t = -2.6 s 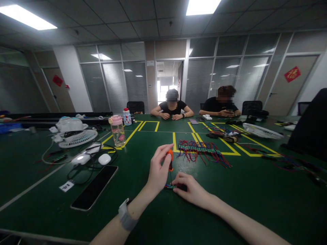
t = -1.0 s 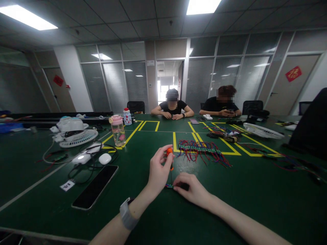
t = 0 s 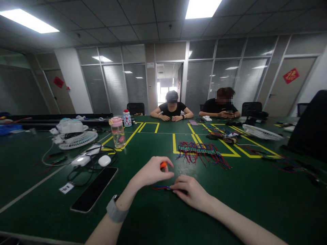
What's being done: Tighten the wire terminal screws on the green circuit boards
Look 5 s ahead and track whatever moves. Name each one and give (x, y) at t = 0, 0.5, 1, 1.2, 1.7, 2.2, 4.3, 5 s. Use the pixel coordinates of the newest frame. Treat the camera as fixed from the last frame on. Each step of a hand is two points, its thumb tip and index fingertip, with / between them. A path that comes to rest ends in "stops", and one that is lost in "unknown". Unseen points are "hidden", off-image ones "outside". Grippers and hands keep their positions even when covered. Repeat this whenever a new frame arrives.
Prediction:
orange and black screwdriver: (162, 166) (167, 180) (167, 177) (161, 159) (158, 157) (159, 157) (162, 159) (164, 162)
small green circuit board with wires: (169, 189) (172, 189) (175, 181) (175, 181) (170, 189) (174, 189) (258, 189) hidden
left hand: (171, 173)/(172, 169) (167, 195)/(168, 190) (171, 191)/(174, 178) (173, 166)/(171, 158) (167, 155)/(168, 154) (167, 156)/(168, 154) (170, 158)/(171, 158) (172, 160)/(173, 160)
right hand: (175, 190)/(170, 192) (175, 191)/(173, 194) (180, 183)/(179, 186) (177, 183)/(177, 185) (177, 190)/(176, 194) (181, 190)/(179, 194) (260, 191)/(262, 192) unknown

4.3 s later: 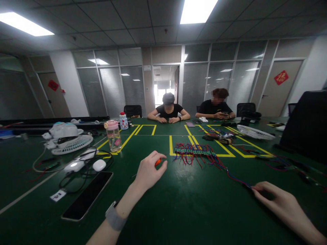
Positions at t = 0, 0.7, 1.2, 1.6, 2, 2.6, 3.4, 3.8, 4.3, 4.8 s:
small green circuit board with wires: (251, 189) hidden hidden (221, 155) (217, 154) (218, 153) (211, 152) stops
small green circuit board with wires: (177, 150) (177, 150) (177, 150) (177, 150) (177, 150) (177, 150) (177, 150) (175, 152) (173, 166) (170, 190)
left hand: (165, 161)/(167, 160) (167, 163)/(168, 163) (168, 163)/(169, 162) (168, 163)/(169, 162) (168, 165)/(169, 163) (168, 164)/(169, 164) (166, 163)/(167, 162) (167, 164)/(168, 163) (164, 162)/(167, 160) (159, 151)/(160, 147)

